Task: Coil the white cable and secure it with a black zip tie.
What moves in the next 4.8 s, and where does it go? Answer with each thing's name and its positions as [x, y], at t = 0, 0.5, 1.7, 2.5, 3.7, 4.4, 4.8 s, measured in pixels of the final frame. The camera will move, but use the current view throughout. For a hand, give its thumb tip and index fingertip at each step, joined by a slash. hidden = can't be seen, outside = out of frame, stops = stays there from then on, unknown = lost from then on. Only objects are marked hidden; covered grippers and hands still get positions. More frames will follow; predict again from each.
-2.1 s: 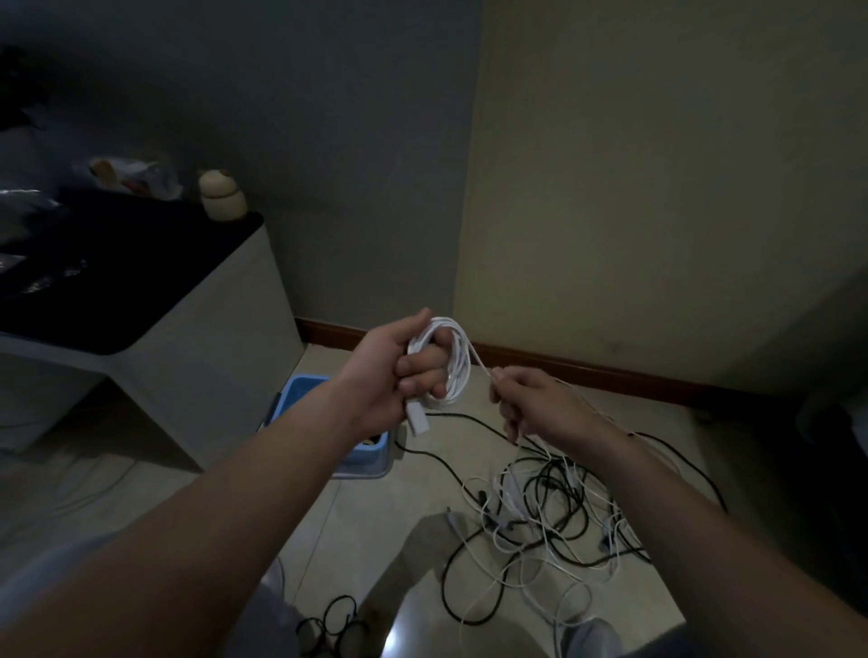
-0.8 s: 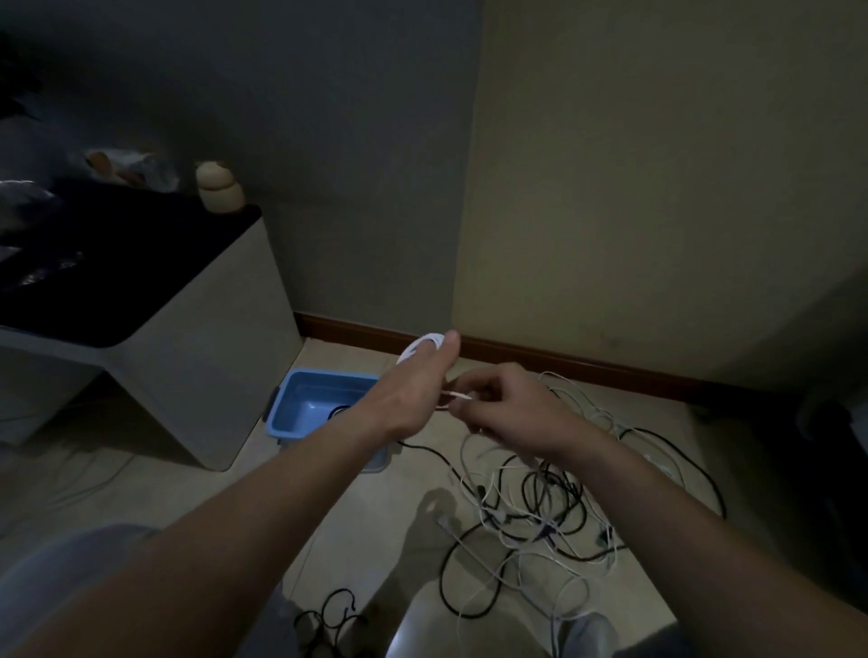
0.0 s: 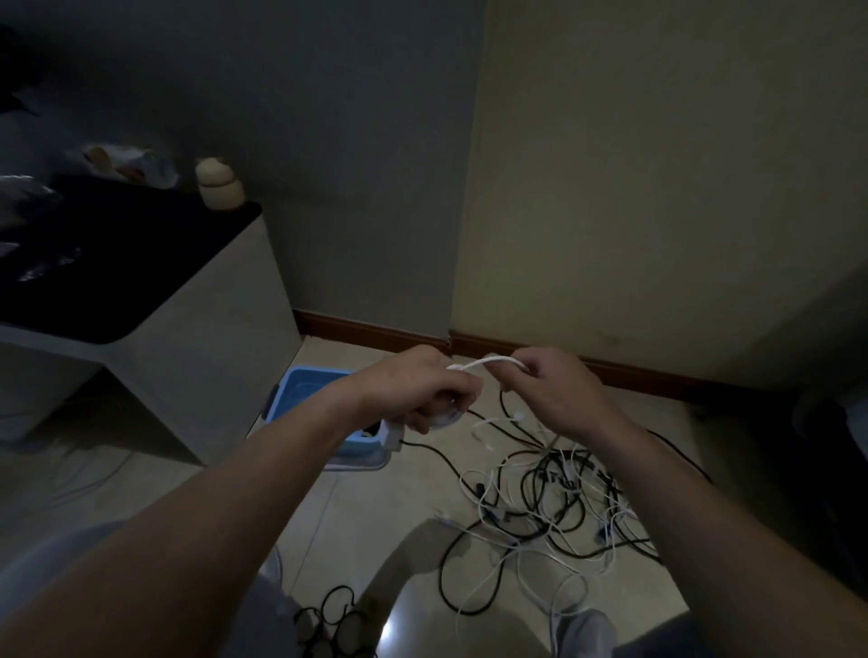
white cable: [448, 396] [425, 349] [396, 323] [466, 376] [402, 332] [461, 373] [459, 361]
left hand: [477, 384]/[462, 407] [422, 291]/[414, 329] [413, 315]/[431, 340] [479, 335]/[484, 385] [373, 266]/[413, 303] [478, 328]/[477, 389] [452, 312]/[458, 352]
right hand: [486, 357]/[510, 387] [524, 335]/[520, 367] [448, 398]/[428, 378] [493, 343]/[496, 343] [448, 399]/[424, 384] [492, 346]/[498, 356] [499, 346]/[493, 369]

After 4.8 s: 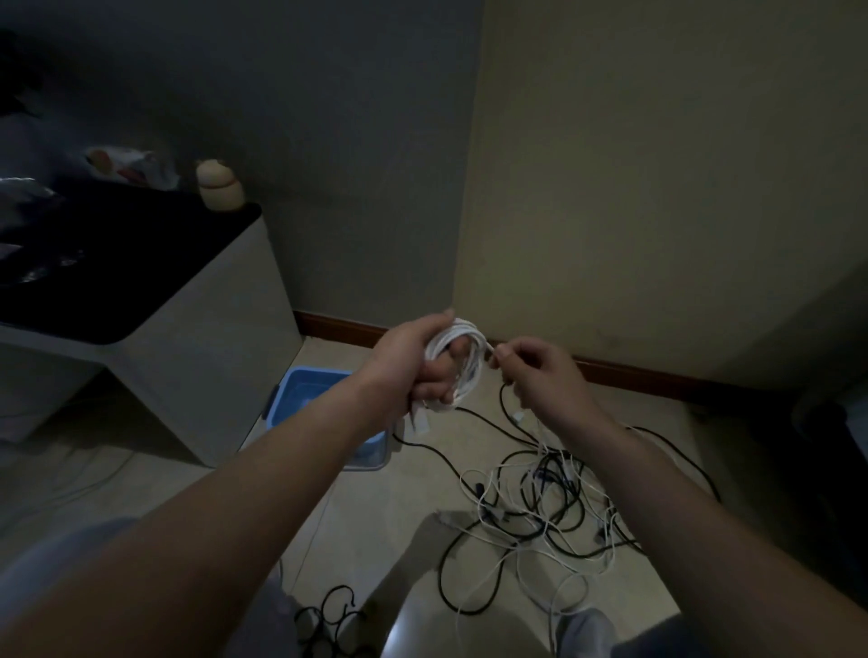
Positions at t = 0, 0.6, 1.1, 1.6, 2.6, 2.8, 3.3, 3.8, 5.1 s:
white cable: [457, 361] [397, 341] [431, 341] [469, 377] [403, 342] [398, 340] [456, 374] [458, 365] [456, 376]
left hand: [450, 312]/[456, 352] [364, 278]/[406, 309] [450, 315]/[461, 351] [490, 342]/[482, 385] [376, 283]/[410, 316] [381, 279]/[412, 318] [467, 331]/[468, 389] [452, 319]/[456, 353] [472, 332]/[478, 389]
right hand: [497, 346]/[490, 369] [460, 392]/[454, 401] [466, 364]/[455, 376] [491, 339]/[525, 359] [451, 395]/[463, 419] [444, 398]/[421, 408] [479, 356]/[475, 367] [504, 343]/[508, 367] [476, 391]/[460, 389]

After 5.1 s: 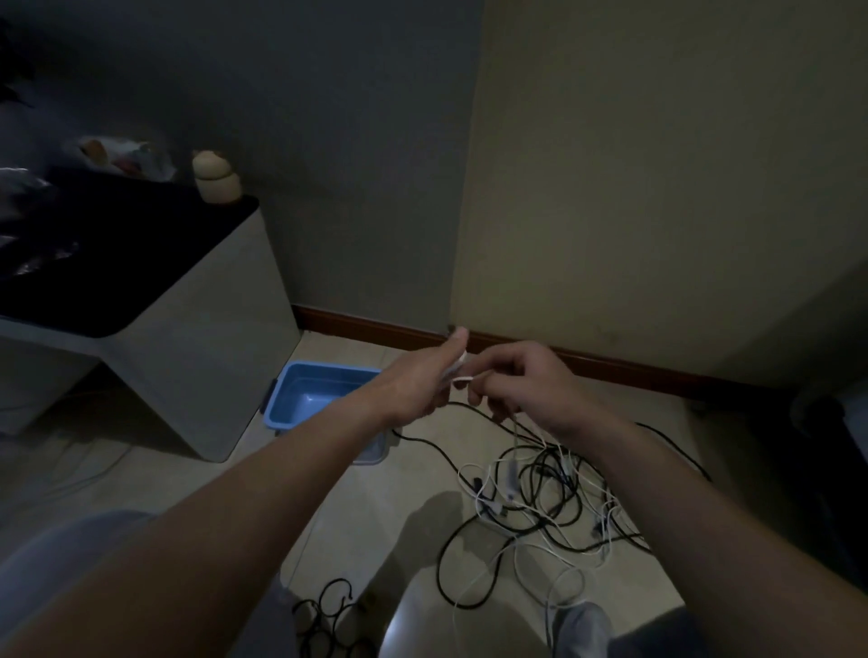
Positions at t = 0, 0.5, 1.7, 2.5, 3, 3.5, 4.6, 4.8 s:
white cable: [454, 370] [455, 369] [423, 356] [435, 367] [445, 369] [408, 360] [406, 379] [409, 380]
left hand: [471, 326]/[476, 383] [460, 316]/[457, 355] [418, 307]/[428, 320] [435, 325]/[439, 347] [463, 340]/[465, 355] [409, 330]/[413, 345] [399, 320]/[397, 344] [433, 342]/[425, 362]
right hand: [474, 386]/[458, 384] [505, 339]/[510, 356] [454, 397]/[446, 375] [444, 374]/[463, 379] [442, 361]/[473, 369] [412, 376]/[423, 376] [419, 389]/[430, 386] [419, 389]/[438, 395]

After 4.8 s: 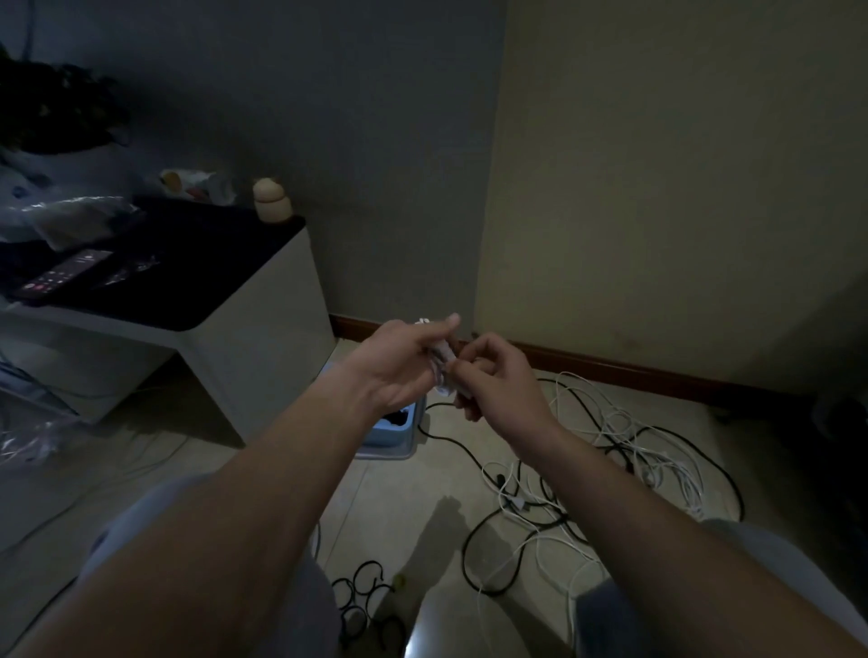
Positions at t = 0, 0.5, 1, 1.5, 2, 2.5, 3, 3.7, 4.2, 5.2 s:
white cable: [441, 355] [429, 354] [394, 424] [366, 489] [355, 485] [359, 461] [377, 390] [396, 345] [414, 340] [433, 350]
black cable tie: [368, 577] [368, 577] [368, 577] [368, 577] [365, 571] [379, 516] [402, 405] [447, 340] [439, 327] [474, 330]
left hand: [461, 323]/[454, 340] [428, 323]/[434, 335] [408, 409]/[405, 414] [380, 478]/[373, 479] [370, 476]/[367, 480] [374, 447]/[371, 453] [386, 363]/[389, 378] [400, 310]/[406, 324] [415, 305]/[432, 317] [434, 314]/[467, 330]
right hand: [449, 363]/[464, 369] [442, 361]/[449, 361] [402, 453]/[414, 461] [420, 552]/[406, 547] [384, 580]/[369, 567] [388, 514]/[387, 519] [410, 399]/[401, 394] [454, 330]/[437, 332] [444, 330]/[453, 341] [445, 333]/[456, 344]

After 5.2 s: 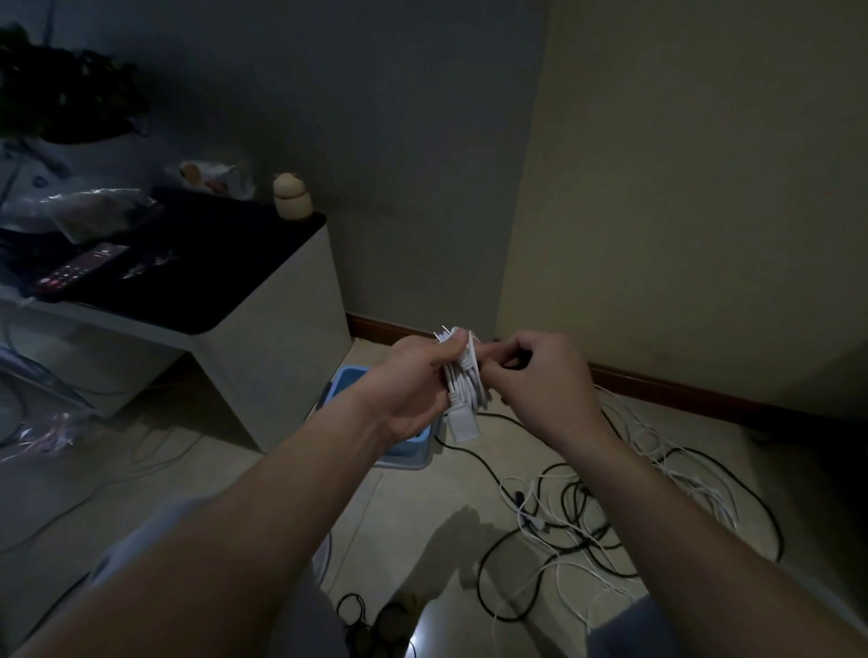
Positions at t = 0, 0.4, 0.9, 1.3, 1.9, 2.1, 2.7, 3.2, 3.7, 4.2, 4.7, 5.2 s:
white cable: [462, 376] [466, 377] [476, 379] [485, 381] [507, 381] [507, 389] [507, 410] [508, 451] [499, 461] [498, 470] [492, 475] [489, 469]
black cable tie: [513, 360] [505, 378] [507, 384] [511, 390] [529, 394] [525, 394] [539, 399] [539, 414] [532, 429] [525, 440] [526, 445] [514, 433]
left hand: [466, 336]/[502, 354] [471, 337]/[503, 353] [483, 347]/[505, 353] [489, 346]/[514, 367] [491, 410]/[497, 380] [481, 408]/[495, 388] [493, 410]/[504, 409] [495, 425]/[519, 424] [511, 444]/[514, 437] [512, 460]/[503, 430] [520, 460]/[508, 437] [512, 445]/[506, 433]
right hand: [478, 358]/[489, 370] [479, 358]/[470, 377] [459, 411]/[456, 387] [466, 400]/[463, 394] [493, 400]/[489, 394] [491, 405]/[486, 397] [498, 435]/[497, 429] [506, 458]/[499, 450] [503, 477]/[500, 468] [502, 489]/[494, 479] [507, 493]/[494, 483] [518, 441]/[505, 434]

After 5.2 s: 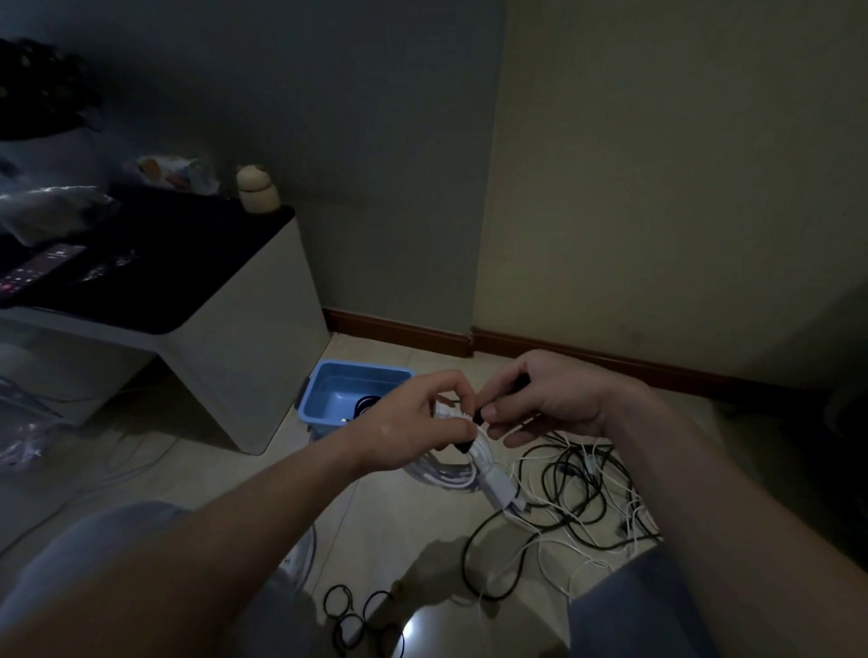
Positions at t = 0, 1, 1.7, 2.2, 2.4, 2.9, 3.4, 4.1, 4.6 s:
white cable: [458, 450] [446, 414] [439, 403] [431, 411] [432, 411] stops
black cable tie: [481, 414] [486, 373] [469, 371] [460, 381] [460, 381] [455, 386] [443, 396] [447, 403] [455, 381]
left hand: [480, 426]/[473, 414] [455, 378]/[445, 374] [438, 367]/[436, 366] [435, 374]/[444, 386] [433, 375]/[446, 382] [447, 367]/[450, 381] [438, 363]/[447, 380] [447, 372]/[457, 382] [436, 354]/[449, 373]
right hand: [487, 422]/[474, 417] [460, 385]/[460, 380] [444, 377]/[449, 342] [444, 386]/[436, 346] [440, 387]/[436, 354] [453, 388]/[436, 354] [448, 376]/[448, 345] [437, 396]/[436, 342] [446, 392]/[432, 343]

